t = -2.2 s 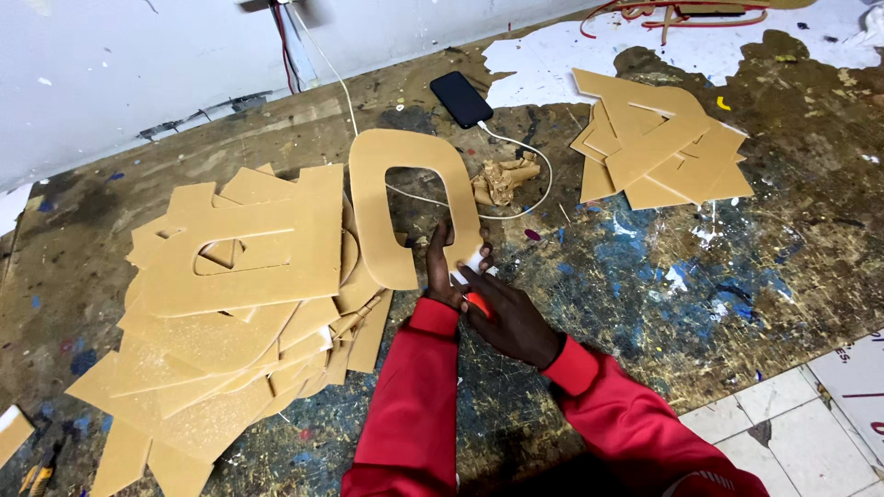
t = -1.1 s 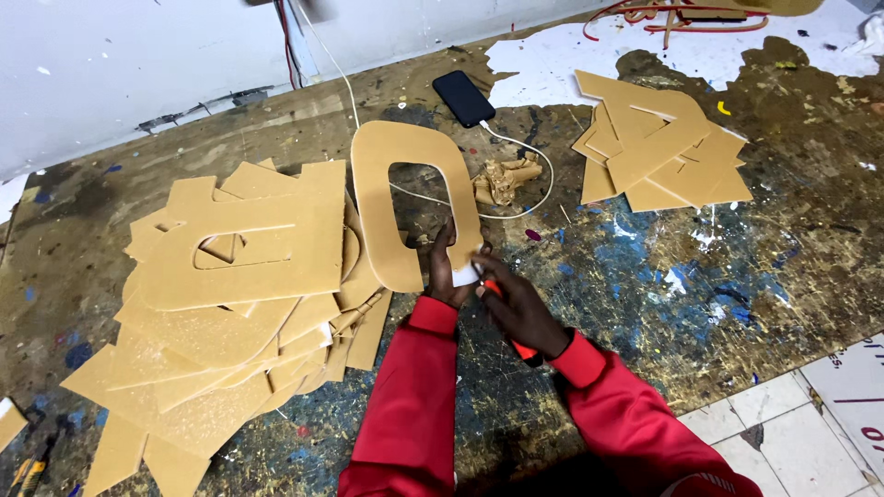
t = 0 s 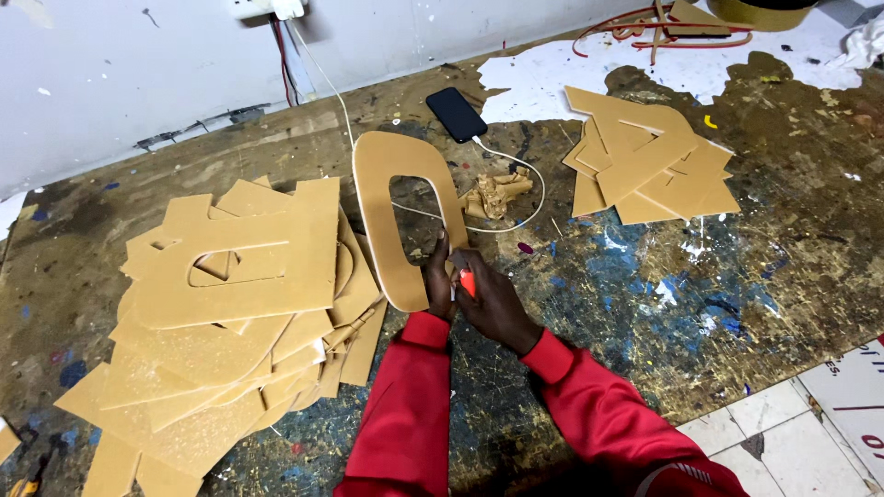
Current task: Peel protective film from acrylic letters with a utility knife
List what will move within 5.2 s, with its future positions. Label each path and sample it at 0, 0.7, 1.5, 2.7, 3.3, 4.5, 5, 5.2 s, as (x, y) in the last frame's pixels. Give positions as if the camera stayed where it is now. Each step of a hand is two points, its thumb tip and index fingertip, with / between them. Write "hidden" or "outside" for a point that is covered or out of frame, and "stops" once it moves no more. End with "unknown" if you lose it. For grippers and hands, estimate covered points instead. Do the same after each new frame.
C-shaped acrylic letter with tan film: (410, 218) (423, 217) (414, 218) (415, 241) (436, 225) (397, 226) stops
orange utility knife: (470, 286) (484, 273) (484, 277) (512, 262) (530, 252) (527, 274) (544, 218) (549, 225)
torn scrap of tan film: hidden hidden hidden (481, 258) (497, 248) (499, 268) (523, 198) hidden
left hand: (441, 221)/(455, 223) (473, 249)/(469, 216) (452, 231)/(449, 223) (494, 269)/(475, 214) (478, 272)/(464, 225) (442, 239)/(447, 223) (440, 233)/(448, 226) (449, 232)/(455, 220)
right hand: (457, 285)/(453, 261) (475, 271)/(471, 252) (465, 277)/(467, 237) (491, 258)/(500, 221) (512, 246)/(528, 218) (510, 282)/(503, 244) (529, 208)/(547, 170) (499, 199)/(493, 156)

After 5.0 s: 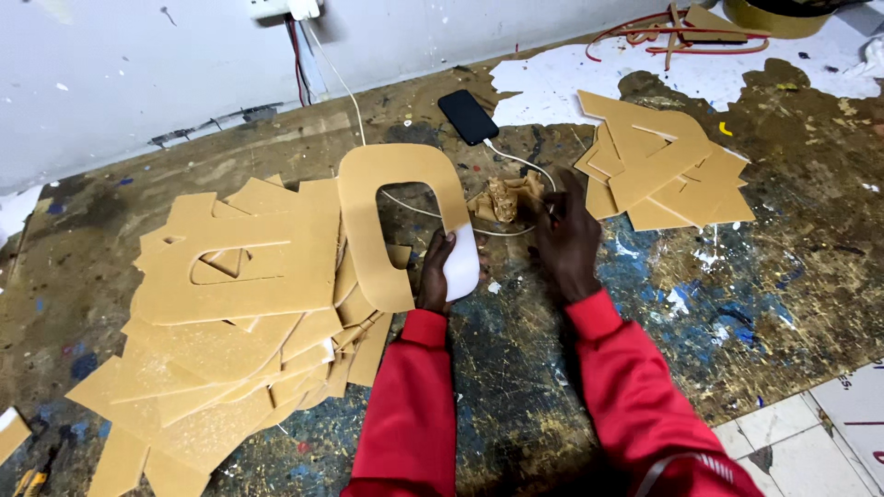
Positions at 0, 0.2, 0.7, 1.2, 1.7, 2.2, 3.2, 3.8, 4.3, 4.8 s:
orange utility knife: (558, 221) (562, 228) (563, 252) (564, 279) (564, 279) (564, 279) (564, 279) (559, 272) (555, 262) (537, 257)
left hand: (451, 234)/(459, 227) (461, 233)/(466, 221) (441, 229)/(468, 226) (456, 230)/(454, 217) (458, 241)/(462, 225) (454, 241)/(458, 227) (457, 240)/(463, 230) (463, 239)/(467, 225) (454, 238)/(477, 234) (461, 243)/(477, 233)
right hand: (542, 210)/(561, 172) (511, 201)/(506, 158) (532, 221)/(536, 170) (490, 251)/(496, 233) (485, 252)/(473, 231) (486, 268)/(473, 236) (487, 261)/(471, 241) (513, 248)/(509, 220) (528, 258)/(530, 231) (523, 273)/(518, 234)

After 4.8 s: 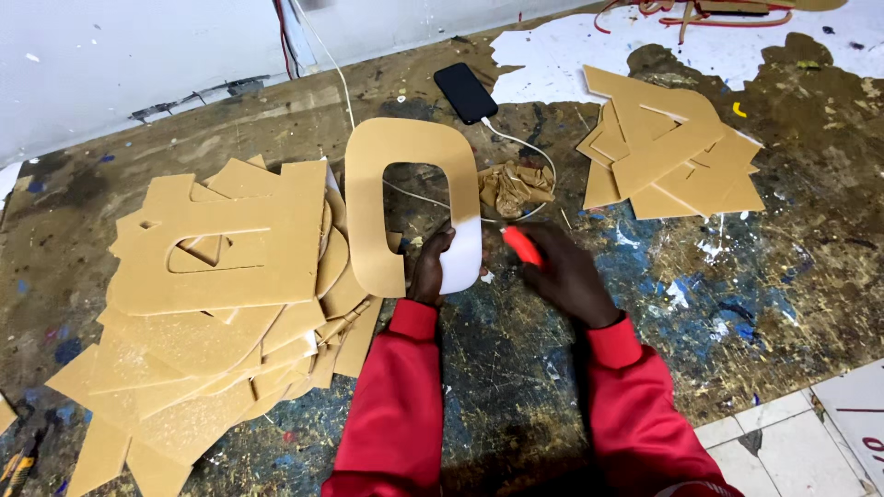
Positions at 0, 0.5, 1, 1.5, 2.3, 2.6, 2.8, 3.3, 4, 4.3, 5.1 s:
orange utility knife: (532, 254) (489, 270) (480, 273) (479, 269) (474, 268) (474, 268) (474, 266) (474, 265) (485, 266) stops
left hand: (454, 234)/(471, 222) (432, 222)/(467, 213) (434, 222)/(470, 216) (443, 217)/(478, 215) (437, 226)/(463, 218) (430, 226)/(463, 218) (433, 224)/(463, 218) (439, 223)/(466, 219) (434, 224)/(467, 222) (435, 225)/(466, 224) (443, 229)/(468, 217)
right hand: (517, 268)/(514, 225) (489, 277)/(472, 244) (480, 276)/(464, 245) (474, 271)/(462, 239) (472, 268)/(458, 237) (474, 269)/(456, 238) (474, 268)/(457, 238) (473, 265)/(459, 235) stops

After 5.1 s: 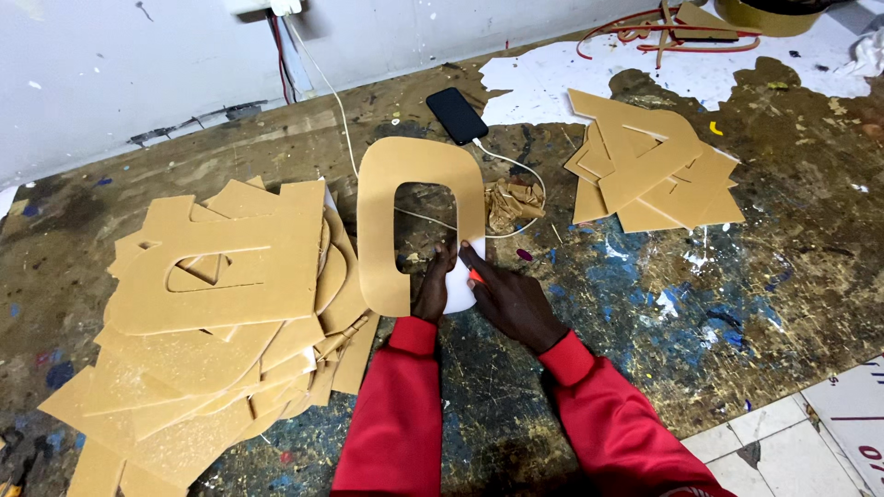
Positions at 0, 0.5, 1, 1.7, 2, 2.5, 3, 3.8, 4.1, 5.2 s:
C-shaped acrylic letter with tan film: (421, 225) (421, 224) (427, 224) (436, 227) (438, 228) (437, 227) (439, 226) (427, 226) stops
orange utility knife: (479, 279) (482, 273) (485, 252) (490, 251) (501, 246) (522, 239) (573, 227) (532, 211) (519, 247) (484, 275)
left hand: (439, 245)/(463, 234) (437, 246)/(462, 237) (455, 246)/(465, 241) (469, 258)/(481, 243) (477, 258)/(487, 239) (476, 258)/(487, 242) (473, 259)/(483, 242) (487, 246)/(493, 236) (454, 236)/(478, 239) (452, 240)/(470, 230)
right hand: (473, 283)/(461, 248) (482, 280)/(471, 246) (466, 258)/(476, 212) (476, 251)/(488, 207) (485, 251)/(498, 208) (506, 240)/(520, 195) (532, 230)/(563, 189) (520, 218)/(541, 171) (504, 255)/(525, 198) (479, 274)/(469, 256)

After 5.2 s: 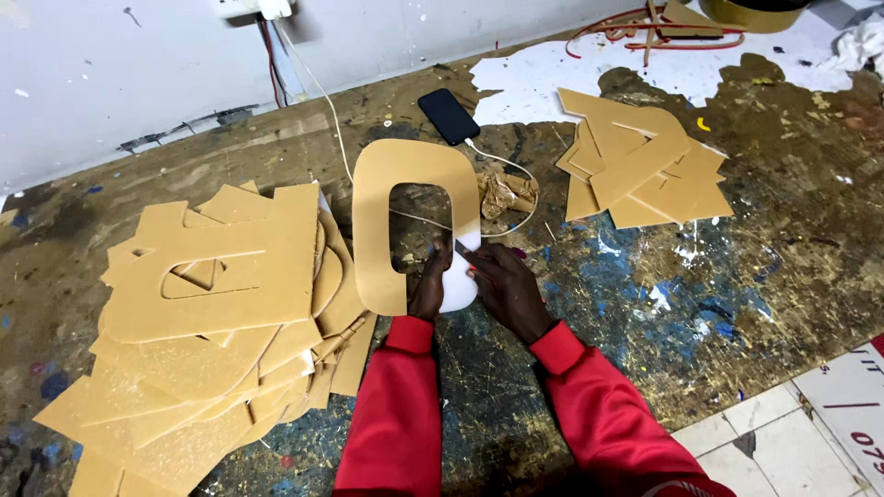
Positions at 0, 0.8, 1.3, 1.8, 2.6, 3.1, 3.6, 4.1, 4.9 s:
C-shaped acrylic letter with tan film: (416, 225) (418, 227) (442, 232) (444, 232) (440, 232) (448, 232) (453, 231) (449, 233) (443, 236)
orange utility knife: (477, 272) (484, 268) (502, 256) (505, 254) (523, 247) (515, 252) (531, 247) (536, 249) (583, 295)
left hand: (444, 239)/(462, 229) (436, 242)/(450, 232) (471, 251)/(482, 235) (467, 260)/(482, 253) (487, 264)/(495, 245) (491, 275)/(496, 254) (487, 266)/(490, 240) (481, 264)/(482, 234) (493, 286)/(504, 255)
right hand: (471, 271)/(461, 254) (474, 268)/(468, 240) (479, 252)/(493, 207) (485, 244)/(490, 213) (487, 238)/(498, 212) (494, 242)/(494, 240) (515, 230)/(513, 218) (517, 232)/(519, 214) (501, 247)/(512, 225)

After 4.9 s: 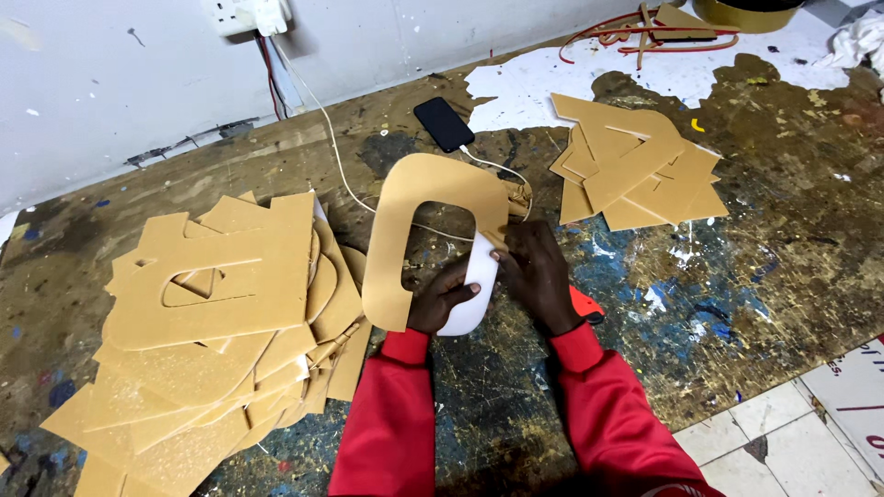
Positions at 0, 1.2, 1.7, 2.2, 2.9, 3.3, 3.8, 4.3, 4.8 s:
C-shaped acrylic letter with tan film: (435, 242) (452, 237) (449, 236) (458, 247) (457, 236) (457, 235) (459, 236) (465, 232) (457, 240)
left hand: (485, 291)/(496, 260) (486, 283)/(489, 250) (482, 281)/(488, 253) (481, 275)/(492, 249) (501, 260)/(500, 245) (505, 264)/(500, 250) (504, 269)/(498, 264) (515, 273)/(511, 249) (496, 275)/(493, 268)
right hand: (491, 251)/(502, 229) (538, 232)/(533, 234) (535, 233)/(524, 232) (545, 219)/(518, 231) (529, 237)/(526, 250) (527, 247)/(526, 256) (496, 253)/(499, 274) (530, 253)/(531, 250) (503, 250)/(501, 247)

